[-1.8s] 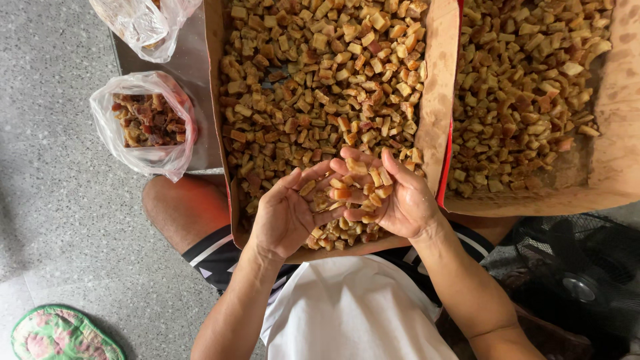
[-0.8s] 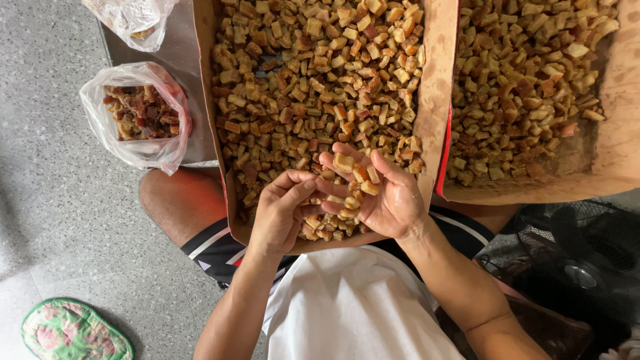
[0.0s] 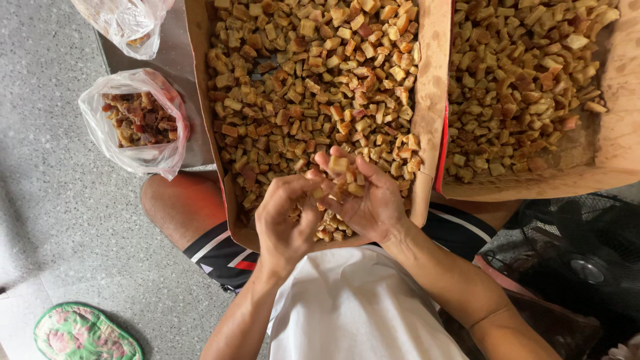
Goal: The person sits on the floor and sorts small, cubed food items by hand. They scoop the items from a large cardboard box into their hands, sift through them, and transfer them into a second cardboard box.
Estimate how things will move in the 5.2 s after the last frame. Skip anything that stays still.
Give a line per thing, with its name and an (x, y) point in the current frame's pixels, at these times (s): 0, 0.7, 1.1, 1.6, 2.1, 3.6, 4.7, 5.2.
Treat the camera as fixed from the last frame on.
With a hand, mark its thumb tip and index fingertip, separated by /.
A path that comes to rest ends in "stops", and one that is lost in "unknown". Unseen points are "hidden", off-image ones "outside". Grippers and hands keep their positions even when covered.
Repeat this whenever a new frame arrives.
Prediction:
handful of golden food cubes: (343, 178) (490, 131) hidden hidden hidden hidden hidden hidden
handful of golden food cubes: hidden hidden hidden hidden (303, 150) (333, 176) (335, 182) (342, 199)
left hand: (313, 199)/(317, 185) (338, 222)/(327, 173) (347, 211)/(333, 180) (303, 178)/(306, 176) (278, 162)/(280, 142) (281, 182)/(302, 155) (287, 186)/(289, 176) (321, 209)/(337, 200)
right hand: (361, 159)/(334, 152) (489, 107)/(491, 98) (465, 115)/(486, 90) (351, 3)/outside (300, 159)/(301, 134) (370, 145)/(349, 143) (352, 160)/(328, 148) (337, 175)/(318, 175)

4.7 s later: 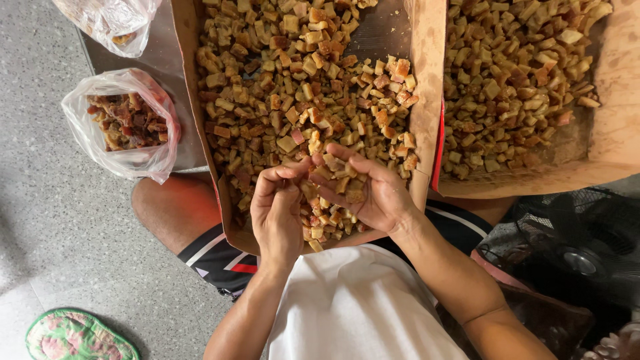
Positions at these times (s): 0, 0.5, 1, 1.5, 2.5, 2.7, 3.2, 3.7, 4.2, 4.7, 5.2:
handful of golden food cubes: (338, 180) (346, 198) (340, 195) (524, 103) hidden hidden hidden hidden hidden hidden hidden
handful of golden food cubes: hidden hidden hidden hidden (298, 52) (293, 104) (320, 155) (337, 169) stops
left hand: (290, 185)/(292, 175) (327, 210)/(342, 200) (306, 205)/(320, 192) (295, 179)/(288, 157) (297, 172)/(282, 155) (304, 162)/(288, 145) (297, 179)/(298, 146) (279, 167)/(300, 153) (270, 162)/(304, 148) (279, 164)/(309, 149) (281, 165)/(304, 151)
right hand: (355, 158)/(331, 146) (339, 173)/(321, 173) (345, 172)/(332, 166) (506, 96)/(518, 77) (290, 100)/(298, 74) (283, 136)/(285, 98) (320, 156)/(313, 143) (372, 129)/(339, 128) (366, 130)/(333, 131) (369, 135)/(340, 128) (360, 146)/(336, 133)

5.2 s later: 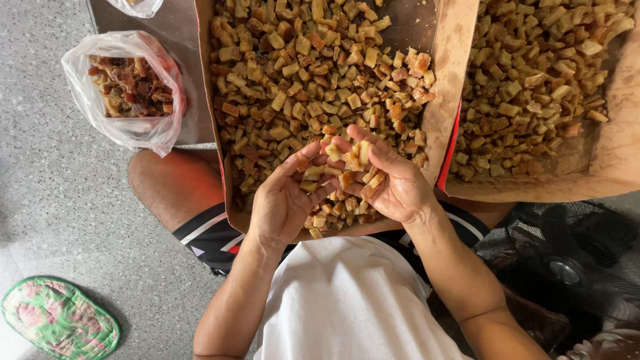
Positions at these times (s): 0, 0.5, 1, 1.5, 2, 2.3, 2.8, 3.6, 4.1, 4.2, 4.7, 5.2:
handful of golden food cubes: (345, 168) (342, 184) (484, 124) hidden hidden hidden hidden hidden hidden hidden hidden hidden
handful of golden food cubes: hidden hidden hidden hidden (327, 129) (331, 157) (344, 164) (342, 165) (343, 167) (345, 165) (353, 167) (444, 150)
left hand: (291, 157)/(315, 145) (343, 195)/(347, 176) (334, 211)/(321, 155) (336, 200)/(338, 144) (314, 135)/(302, 105) (294, 149)/(307, 135) (286, 155)/(316, 150) (285, 160)/(312, 147) (285, 160)/(317, 151) (283, 160)/(315, 151) (302, 176)/(328, 153) (295, 163)/(309, 143)
right hand: (375, 145)/(351, 128) (355, 153)/(332, 154) (491, 122)/(494, 96) (430, 156)/(456, 109) (332, 161)/(340, 112) (368, 163)/(362, 121) (400, 123)/(362, 122) (397, 127)/(354, 126) (399, 128)/(360, 128) (399, 129)/(363, 129) (387, 137)/(355, 137) (486, 123)/(463, 135)

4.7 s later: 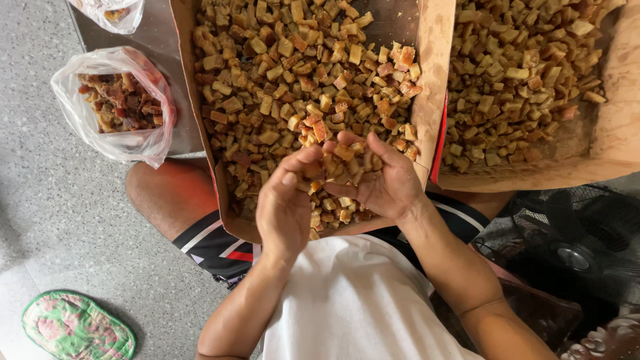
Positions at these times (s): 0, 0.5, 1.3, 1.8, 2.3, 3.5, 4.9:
handful of golden food cubes: (342, 165) (431, 143) hidden hidden hidden hidden hidden
handful of golden food cubes: hidden hidden hidden (309, 148) (341, 158) (353, 159) hidden
left hand: (289, 177)/(315, 153) (281, 165)/(295, 144) (347, 147)/(323, 121) (279, 134)/(300, 136) (293, 149)/(319, 129) (266, 174)/(299, 149) (304, 159)/(290, 141)
right hand: (375, 134)/(343, 135) (472, 113)/(449, 127) (357, 175)/(347, 103) (328, 152)/(326, 134) (382, 128)/(354, 119) (368, 132)/(342, 128) (353, 93)/(376, 68)

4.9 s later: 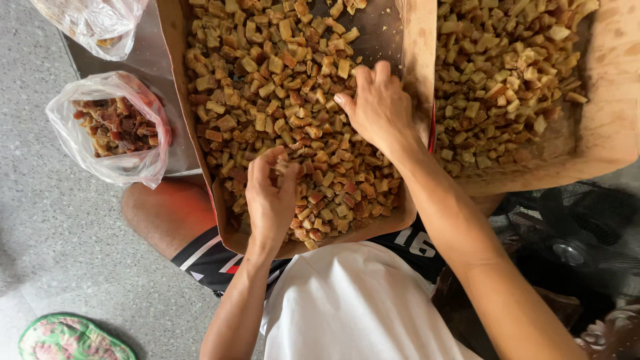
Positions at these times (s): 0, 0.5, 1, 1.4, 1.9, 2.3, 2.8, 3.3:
handful of golden food cubes: hidden hidden (307, 150) (318, 165) (326, 175) (331, 179) (334, 176) (450, 124)
left hand: (296, 166)/(281, 150) (295, 173)/(285, 151) (303, 163)/(294, 139) (276, 160)/(294, 147) (273, 164)/(305, 147) (284, 166)/(311, 153) (293, 176)/(309, 166) (298, 179)/(295, 165)
right hand: (340, 101)/(361, 76) (304, 158)/(317, 134) (305, 157)/(312, 144) (351, 119)/(323, 130) (374, 125)/(331, 133) (375, 132)/(329, 138) (350, 146)/(320, 152) (476, 102)/(459, 106)

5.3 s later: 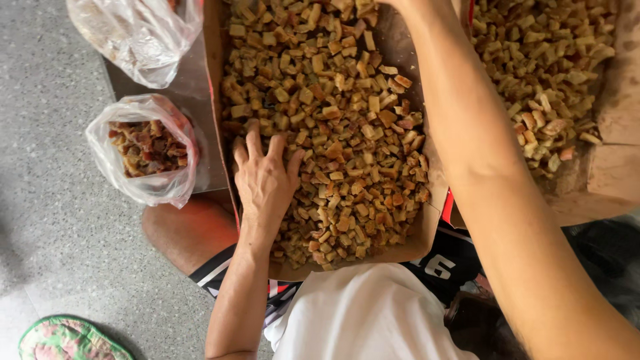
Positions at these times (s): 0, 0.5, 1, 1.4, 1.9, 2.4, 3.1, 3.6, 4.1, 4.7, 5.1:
clear plastic bag of golden food bits: (135, 35) (135, 35) (135, 35) (135, 35) (135, 35) (135, 35) (112, 39) (121, 30) (134, 33) stops
handful of golden food cubes: hidden hidden hidden hidden hidden hidden hidden hidden hidden (308, 185) (352, 196)
left hand: (300, 153)/(280, 137) (308, 188)/(289, 181) (297, 190)/(277, 177) (291, 201)/(274, 184) (283, 191)/(272, 173) (212, 115)/(205, 116) (29, 13)/(56, 36) outside/(24, 19) (145, 113)/(137, 103) (312, 201)/(294, 176) (303, 183)/(337, 173)
right hand: (322, 52)/(332, 38) (284, 151)/(292, 127) unknown

